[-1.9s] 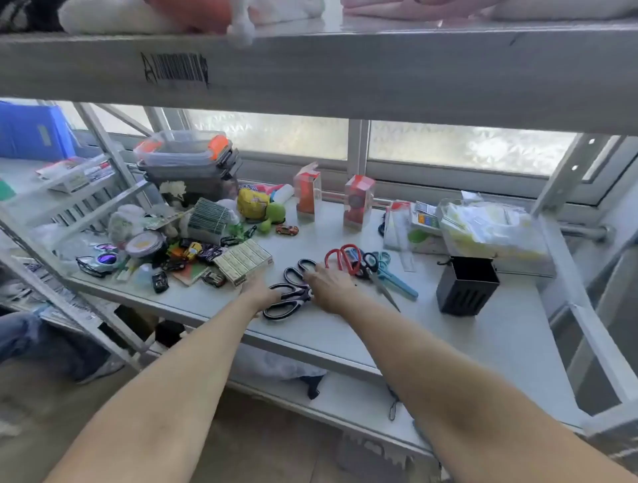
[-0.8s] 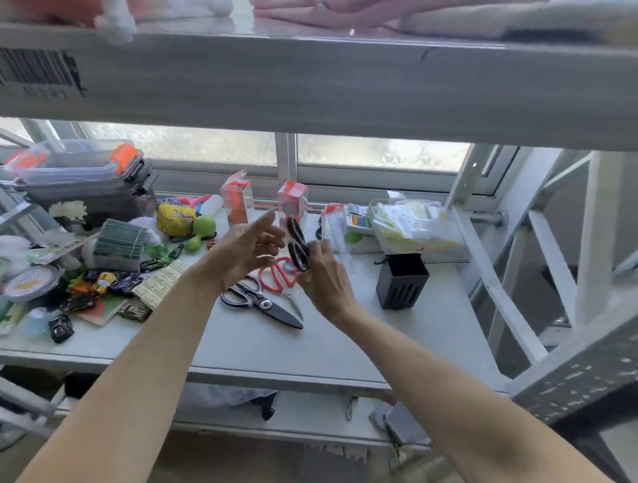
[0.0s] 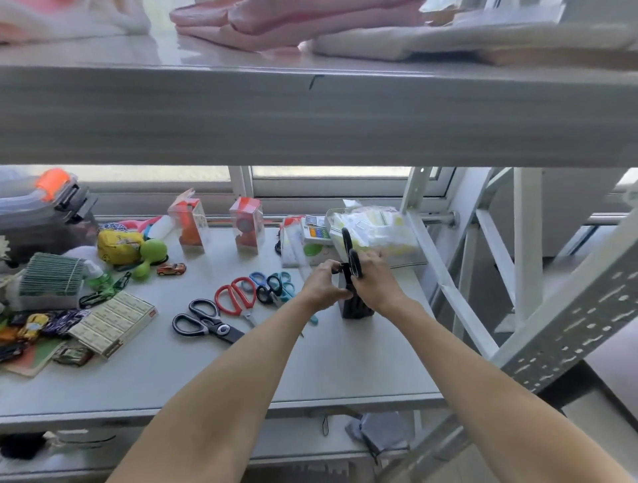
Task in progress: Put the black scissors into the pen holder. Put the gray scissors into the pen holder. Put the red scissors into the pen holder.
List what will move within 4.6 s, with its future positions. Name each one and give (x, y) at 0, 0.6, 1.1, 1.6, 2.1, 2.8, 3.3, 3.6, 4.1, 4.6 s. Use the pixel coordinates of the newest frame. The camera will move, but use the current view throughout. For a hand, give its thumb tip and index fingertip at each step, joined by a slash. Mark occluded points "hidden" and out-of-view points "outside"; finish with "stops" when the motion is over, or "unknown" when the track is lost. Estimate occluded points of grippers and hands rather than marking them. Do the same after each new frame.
large black-handled scissors: (352, 259) (344, 270) stops
large gray-and-black scissors: (207, 323) (207, 323) (207, 323) (199, 321) (198, 319) (363, 298) (368, 245) (352, 257) (344, 256) (344, 256)
left hand: (349, 295)/(340, 267) (348, 295)/(344, 270) (333, 294)/(328, 263) (181, 308)/(174, 296) (188, 301)/(181, 316) (308, 277)/(308, 282) (343, 298)/(337, 263) (344, 297)/(343, 272) (327, 295)/(329, 261) (229, 291)/(223, 282)
right hand: (360, 273)/(355, 268) (361, 275)/(354, 265) (363, 227)/(351, 218) (236, 322)/(234, 310) (247, 334)/(232, 314) (345, 308)/(342, 300) (358, 263)/(363, 258) (353, 275)/(357, 269) (380, 270)/(374, 260) (255, 320)/(254, 302)

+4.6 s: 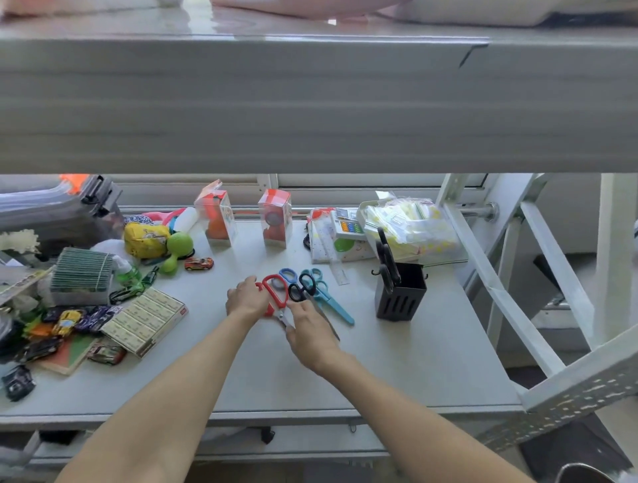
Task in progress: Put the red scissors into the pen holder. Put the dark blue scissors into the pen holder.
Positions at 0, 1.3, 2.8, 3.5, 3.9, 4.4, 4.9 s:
red scissors: (274, 297) (432, 258) (413, 268) stops
small dark-handled scissors: (303, 291) (303, 291) (303, 297) (406, 315) (497, 235) (423, 256) (419, 263)
left hand: (260, 289)/(252, 278) (381, 300)/(373, 278) (289, 302)/(286, 301) (346, 281)/(345, 289) (382, 291)/(373, 272) (391, 298)/(383, 276) (391, 302)/(383, 281)
right hand: (291, 322)/(288, 303) (424, 265)/(424, 256) (325, 319)/(322, 307) (395, 323)/(396, 323) (476, 244)/(471, 248) (414, 262)/(420, 277) (440, 288)/(436, 262)

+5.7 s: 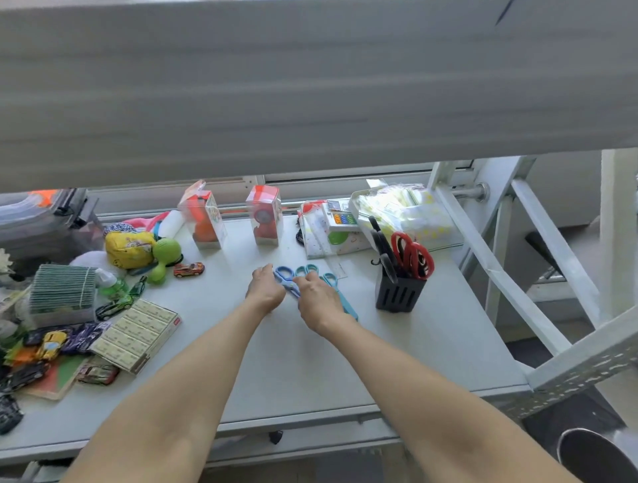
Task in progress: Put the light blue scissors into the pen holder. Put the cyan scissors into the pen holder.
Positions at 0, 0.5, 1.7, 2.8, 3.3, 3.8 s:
blue scissors: (286, 279) (294, 295) (434, 245) (419, 249) stops
small cyan scissors: (307, 272) (307, 272) hidden (309, 277) (310, 300) (429, 316)
left hand: (279, 287)/(272, 272) (289, 278)/(292, 289) (391, 283)/(383, 263) (301, 281)/(297, 264) (308, 279)/(308, 289) (369, 287)/(363, 277)
right hand: (309, 296)/(299, 283) (305, 308)/(307, 291) (419, 253)/(430, 262) (327, 308)/(318, 293) (319, 319)/(320, 300) (414, 314)/(409, 315)

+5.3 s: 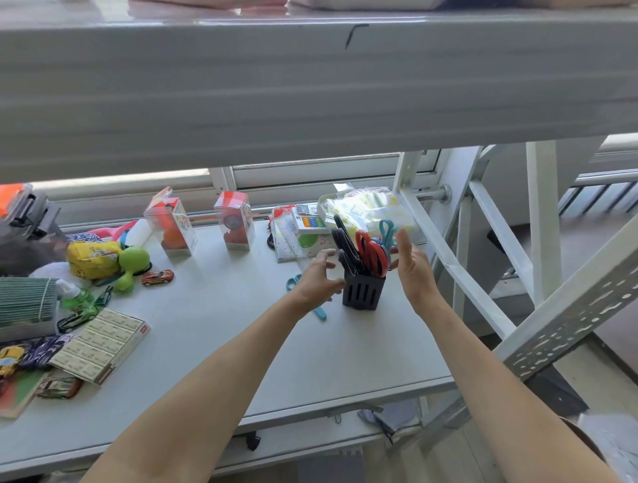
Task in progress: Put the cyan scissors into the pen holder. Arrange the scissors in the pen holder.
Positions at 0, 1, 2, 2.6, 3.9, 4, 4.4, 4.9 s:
red scissors: (372, 255) (372, 255) (372, 255) (357, 249) (357, 248) (357, 249) (354, 249) (350, 247)
small cyan scissors: (387, 237) (387, 237) (387, 237) (387, 237) (383, 247) (380, 249) (374, 249) (375, 235)
small cyan scissors: (305, 297) (304, 294) (427, 234) (410, 252) (412, 249) (410, 250) (404, 249) (406, 232)
left hand: (342, 281)/(336, 253) (298, 282)/(292, 285) (353, 282)/(353, 263) (356, 282)/(355, 264) (369, 283)/(354, 246) (367, 279)/(349, 242) (367, 277)/(354, 248) (364, 272)/(345, 245)
right hand: (400, 227)/(384, 256) (310, 316)/(317, 298) (404, 233)/(396, 246) (381, 255)/(386, 256) (374, 275)/(371, 244) (372, 276)/(368, 247) (369, 272)/(365, 242) (367, 246)/(366, 223)

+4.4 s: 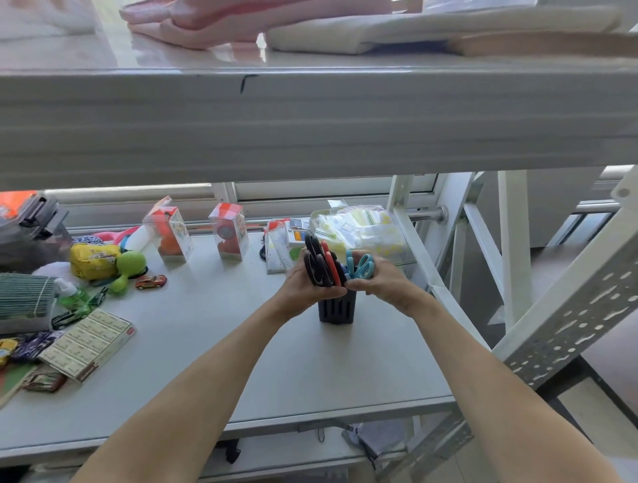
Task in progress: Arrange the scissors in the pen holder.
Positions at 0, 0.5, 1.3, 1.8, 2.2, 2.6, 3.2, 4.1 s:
small cyan scissors: (351, 265) (351, 252) (349, 271) (349, 271) (349, 271) (349, 271) (347, 271) (349, 282)
small cyan scissors: (365, 267) (363, 250) (368, 256) (364, 244) (371, 245) (358, 245) (355, 260) (356, 279)
right hand: (347, 288)/(347, 259) (345, 262)/(346, 239) (350, 270)/(355, 243) (351, 248)/(353, 216) (360, 250)/(362, 226) (350, 250)/(346, 226) (348, 287)/(341, 250) (340, 311)/(347, 256)

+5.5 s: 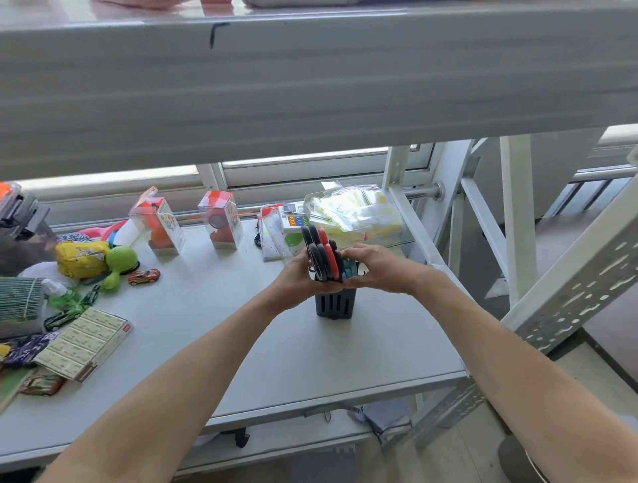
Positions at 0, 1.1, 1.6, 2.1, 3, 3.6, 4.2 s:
small cyan scissors: (347, 268) (346, 261) (347, 259) (351, 266) (351, 275) stops
small cyan scissors: (354, 267) (350, 261) (353, 259) (357, 267) (359, 274) stops
left hand: (342, 287)/(336, 252) (344, 291)/(330, 251) (349, 284)/(324, 236) (349, 291)/(336, 253) (342, 277)/(335, 233) (348, 287)/(344, 253) (347, 293)/(336, 253)
right hand: (342, 282)/(332, 258) (341, 275)/(335, 269) (340, 262)/(339, 259) (345, 270)/(338, 256) (348, 294)/(338, 254) stops

